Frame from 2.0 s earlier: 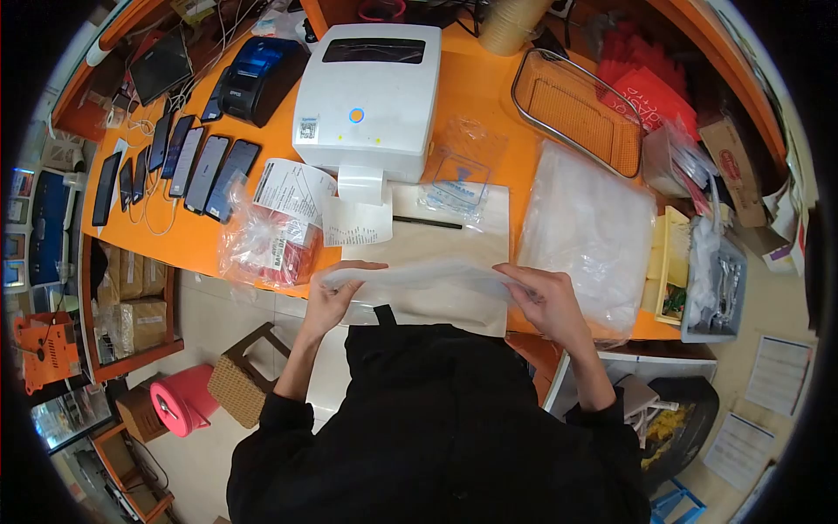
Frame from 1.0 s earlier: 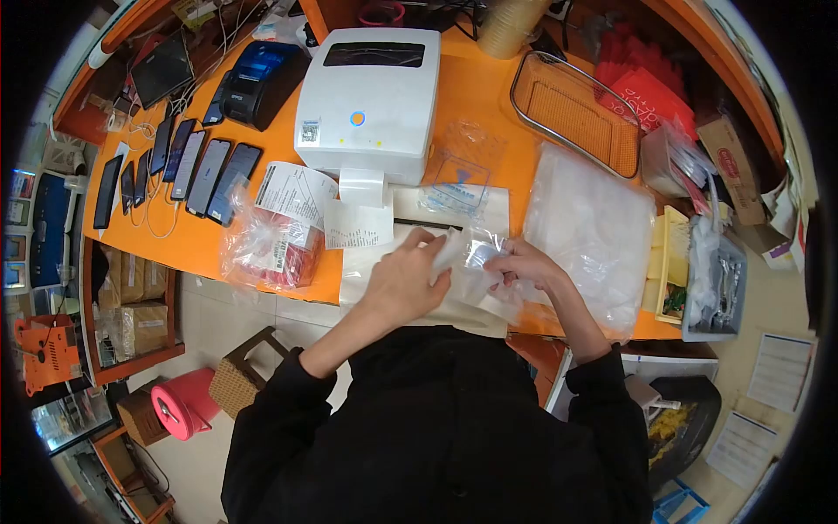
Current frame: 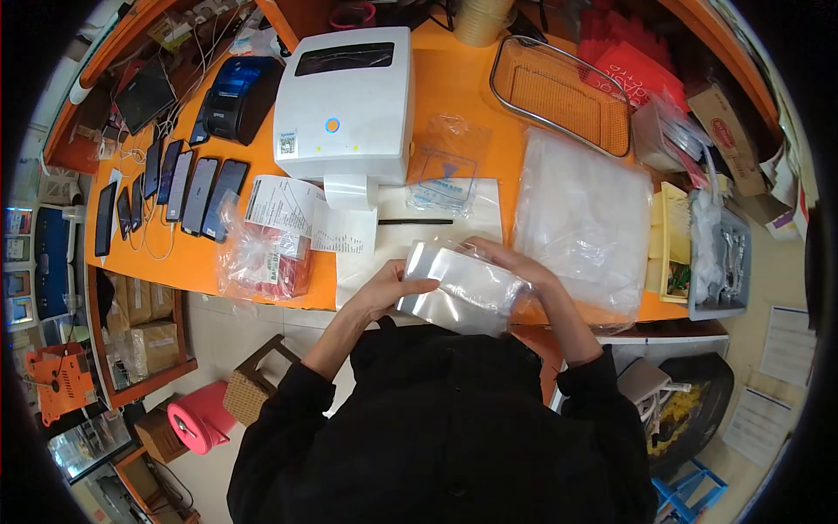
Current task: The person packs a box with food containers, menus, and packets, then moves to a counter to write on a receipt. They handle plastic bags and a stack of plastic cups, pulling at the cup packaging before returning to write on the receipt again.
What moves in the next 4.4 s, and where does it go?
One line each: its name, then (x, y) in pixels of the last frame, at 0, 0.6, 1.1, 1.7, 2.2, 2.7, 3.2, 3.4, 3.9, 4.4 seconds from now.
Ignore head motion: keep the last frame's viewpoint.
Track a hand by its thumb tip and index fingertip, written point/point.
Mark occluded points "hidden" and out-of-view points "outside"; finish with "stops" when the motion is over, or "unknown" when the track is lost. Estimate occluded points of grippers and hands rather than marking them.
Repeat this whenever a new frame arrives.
stack of small clear plastic bags: (461, 288) (453, 277) (446, 272) (472, 283) (497, 257) (492, 267) (501, 278) (527, 266) (604, 245) (606, 218)
clear plastic wrapper with blue print: (446, 170) (446, 170) (446, 170) (446, 170) (446, 170) (446, 170) (446, 170) (446, 170) (445, 147) (463, 252)
left hand: (437, 284)/(440, 274) (421, 284)/(432, 264) (424, 283)/(435, 262) (445, 289)/(468, 288) (464, 233)/(473, 193) (468, 255)/(468, 226) (474, 267)/(476, 267) (519, 251)/(527, 257) (464, 131)/(451, 110) (451, 232)/(493, 228)
right hand: (472, 265)/(456, 249) (455, 298)/(516, 232) (450, 287)/(473, 233) (553, 252)/(492, 255) (509, 275)/(503, 254) (505, 274)/(499, 256) (553, 292)/(508, 250) (536, 276)/(529, 247) (626, 261)/(619, 248) (634, 231)/(637, 211)

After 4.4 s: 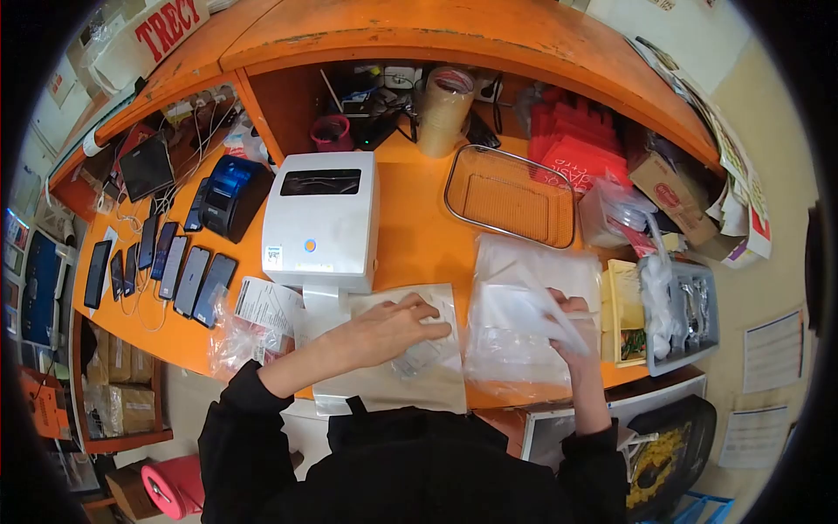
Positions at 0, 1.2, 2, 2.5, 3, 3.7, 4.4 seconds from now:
stack of small clear plastic bags: (540, 312) (493, 376) (452, 380) (391, 492) (309, 489) (316, 387) (294, 334)
clear plastic wrapper with blue print: (419, 351) (395, 335) (395, 331) (350, 448) (284, 467) (300, 372) (288, 333)
bunch of orange and blue packets: hidden hidden hidden hidden (214, 395) (272, 353) (271, 363)
left hand: (406, 336)/(440, 331) (467, 385)/(483, 381) (403, 355)/(423, 328) (372, 482)/(395, 474) (303, 492)/(320, 483) (293, 346)/(292, 336) (287, 361)/(287, 359)
right hand: (566, 318)/(568, 301) (473, 372)/(470, 355) (481, 392)/(485, 379) (409, 512)/(425, 498) (320, 505)/(325, 496) (323, 394)/(328, 384) (305, 339)/(298, 329)

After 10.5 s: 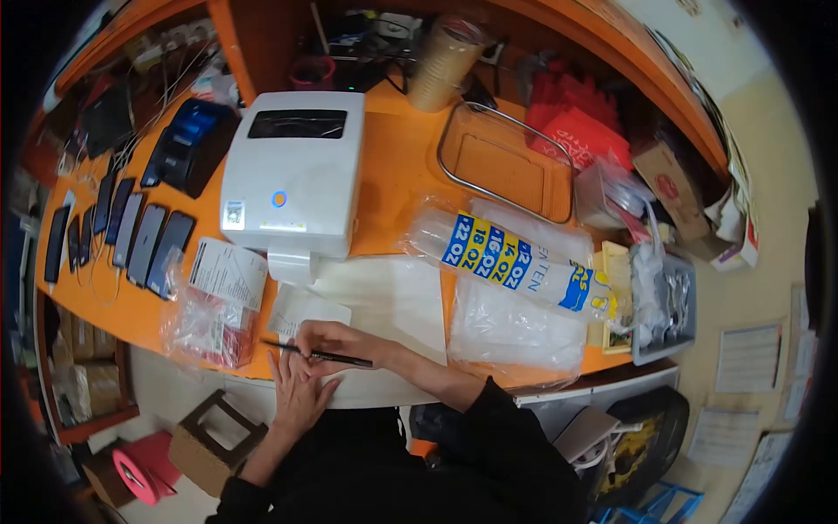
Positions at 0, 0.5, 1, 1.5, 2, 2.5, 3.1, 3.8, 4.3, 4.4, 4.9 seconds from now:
sleeve of clear plastic cups: (511, 262) (511, 262) (507, 285) (510, 273) stops
black pen: (318, 354) (406, 331) (492, 353) (362, 356) (382, 337) (349, 312) (351, 324) (352, 324) (353, 323) stops
right hand: (309, 359)/(313, 357) (374, 298)/(369, 286) (492, 341)/(487, 325) (347, 344)/(331, 329) (359, 328)/(351, 309) (309, 336)/(323, 328) (317, 329)/(327, 331) (318, 329)/(328, 331) (319, 328)/(329, 330) (319, 328)/(329, 329) (323, 321)/(335, 323)

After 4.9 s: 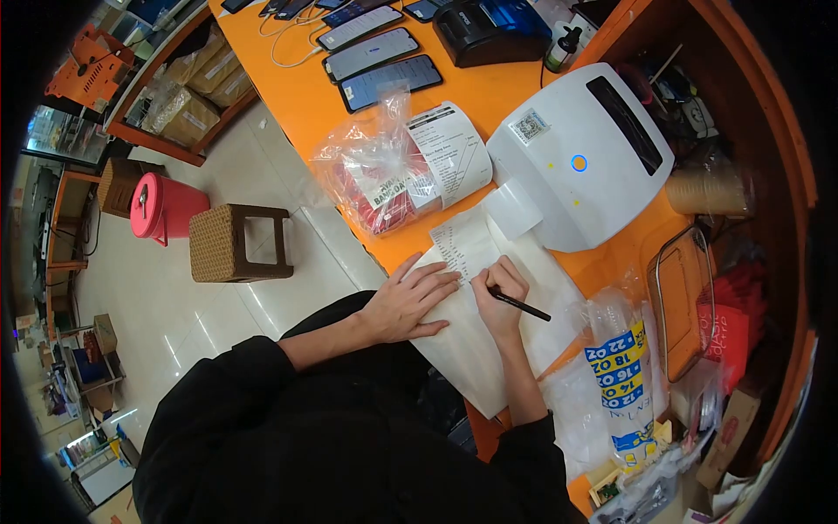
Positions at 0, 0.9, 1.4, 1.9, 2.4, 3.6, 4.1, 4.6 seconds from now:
sleeve of clear plastic cups: (618, 376) (618, 376) (634, 390) (654, 426) (565, 399) (503, 368) (485, 425) (523, 489)
black pen: (516, 303) (463, 293) (463, 293) (463, 293) (463, 293) hidden hidden hidden
left hand: (447, 326)/(457, 285) (452, 302)/(467, 275) (532, 377)/(557, 350) unknown
right hand: (485, 274)/(496, 287) (617, 454)/(618, 463) (675, 478)/(679, 464) unknown

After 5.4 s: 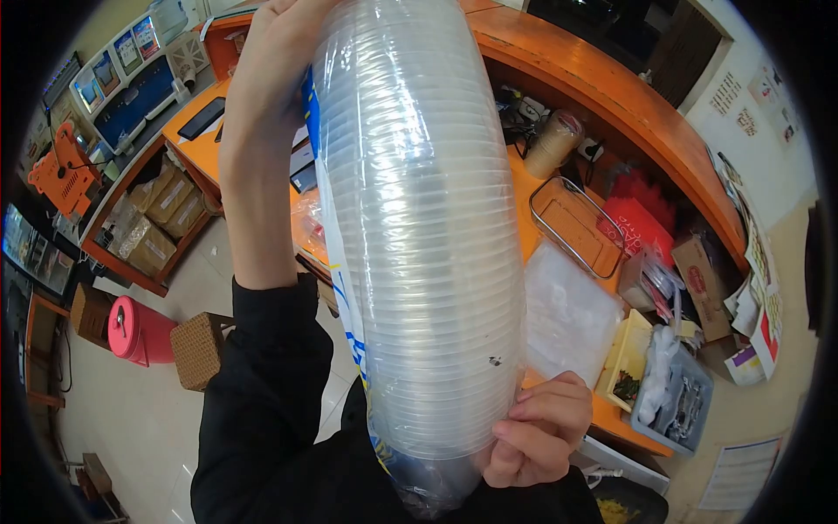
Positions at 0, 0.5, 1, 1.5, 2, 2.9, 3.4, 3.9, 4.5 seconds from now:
sleeve of clear plastic cups: (422, 238) (428, 242) (428, 244) (430, 243) (432, 249) (438, 212) (419, 186) (391, 185) (402, 191)
right hand: (489, 439)/(493, 431) (480, 431)/(495, 425) (492, 426)/(503, 416) (499, 413)/(508, 406) (504, 404)/(513, 399) (502, 410)/(517, 402) (504, 407)/(506, 396) (499, 382)/(496, 374) (497, 388)/(496, 376)

